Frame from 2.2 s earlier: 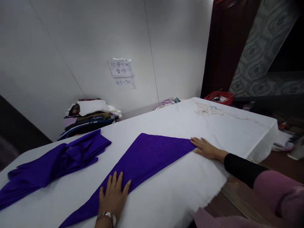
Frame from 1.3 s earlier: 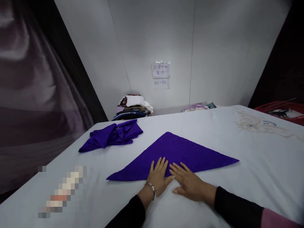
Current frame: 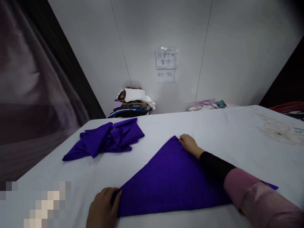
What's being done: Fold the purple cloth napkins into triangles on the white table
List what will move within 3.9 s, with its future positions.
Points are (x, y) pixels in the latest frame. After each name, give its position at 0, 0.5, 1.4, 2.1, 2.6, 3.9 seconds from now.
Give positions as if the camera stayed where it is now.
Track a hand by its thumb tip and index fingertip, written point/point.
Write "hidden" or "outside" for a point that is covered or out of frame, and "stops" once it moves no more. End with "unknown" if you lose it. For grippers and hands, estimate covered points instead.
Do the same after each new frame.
purple triangular cloth napkin: (175, 181) (172, 181) (173, 183) (194, 190) (228, 192) (214, 172)
left hand: (122, 192)/(121, 192) (119, 194)/(116, 197) (117, 195)/(113, 194) (131, 183)/(129, 174) (215, 176)/(211, 159) (199, 197)/(205, 184)
right hand: (180, 140)/(180, 142) (176, 139)/(176, 140) (165, 164)/(165, 151) (160, 212)/(156, 175) (203, 178)/(198, 167) (255, 179)/(252, 173)

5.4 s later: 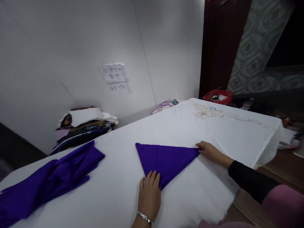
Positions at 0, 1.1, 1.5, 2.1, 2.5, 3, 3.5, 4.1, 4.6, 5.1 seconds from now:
purple triangular cloth napkin: (164, 161) (167, 164) (167, 164) (167, 164) (168, 164) (168, 166) (168, 166) (167, 165) (156, 171) (152, 171)
left hand: (153, 189)/(159, 174) (152, 163)/(150, 155) (136, 152)/(140, 144) (136, 147)/(141, 142) (136, 146)/(139, 142) (150, 156)/(148, 148) (142, 143)/(138, 139) (144, 154)/(138, 148) (126, 173)/(117, 166) (125, 169)/(114, 165)
right hand: (200, 151)/(194, 146) (159, 183)/(152, 167) (161, 181)/(154, 167) stops

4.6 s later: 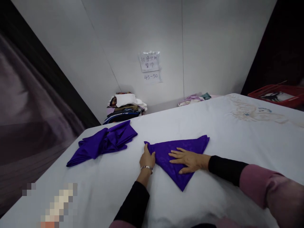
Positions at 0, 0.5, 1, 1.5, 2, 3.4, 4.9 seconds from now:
left hand: (153, 151)/(146, 143) (152, 147)/(144, 142) (152, 148)/(144, 142) (152, 148)/(145, 142) (170, 155)/(167, 146) (192, 176)/(192, 164) (185, 171)/(187, 166)
right hand: (181, 174)/(169, 161) (205, 137)/(207, 142) (202, 138)/(207, 142) (205, 139)/(208, 142) (207, 138)/(208, 139) (187, 166)/(183, 150) (180, 163)/(177, 151)

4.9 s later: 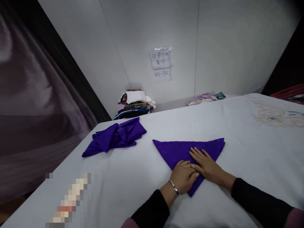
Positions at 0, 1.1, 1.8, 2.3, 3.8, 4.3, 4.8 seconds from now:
left hand: (198, 175)/(199, 170) (155, 134)/(154, 132) (160, 142)/(155, 137) (196, 186)/(190, 164) (188, 187)/(192, 191) (189, 188)/(192, 191) (195, 190)/(198, 193)

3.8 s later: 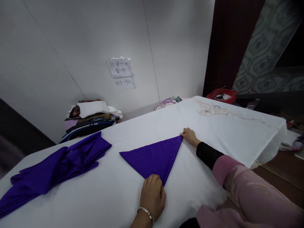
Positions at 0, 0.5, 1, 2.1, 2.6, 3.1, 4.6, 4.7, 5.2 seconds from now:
left hand: (159, 187)/(163, 189) (160, 187)/(163, 189) (165, 187)/(168, 188) (146, 164)/(140, 155) (128, 149)/(124, 145) (166, 163)/(164, 150) (166, 181)/(161, 161) (170, 187)/(165, 165) (166, 184)/(168, 171)
right hand: (181, 134)/(182, 136) (182, 135)/(183, 136) (183, 132)/(184, 133) (158, 192)/(149, 177) (158, 192)/(148, 177) (159, 193)/(149, 178) (159, 173)/(153, 157) (162, 167)/(156, 156) (181, 132)/(185, 137)

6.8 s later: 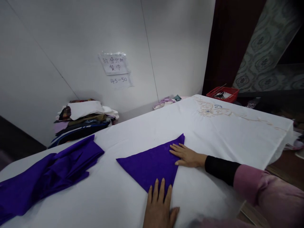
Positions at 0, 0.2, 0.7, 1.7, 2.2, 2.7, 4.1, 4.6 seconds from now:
left hand: (173, 208)/(171, 186) (173, 209)/(172, 186) (181, 210)/(173, 187) (180, 214)/(173, 189) (139, 163)/(133, 154) (117, 149)/(114, 148) (165, 187)/(160, 166) (171, 194)/(167, 180)
right hand: (176, 164)/(170, 150) (178, 149)/(175, 139) (166, 171)/(160, 155) (159, 194)/(150, 180) unknown

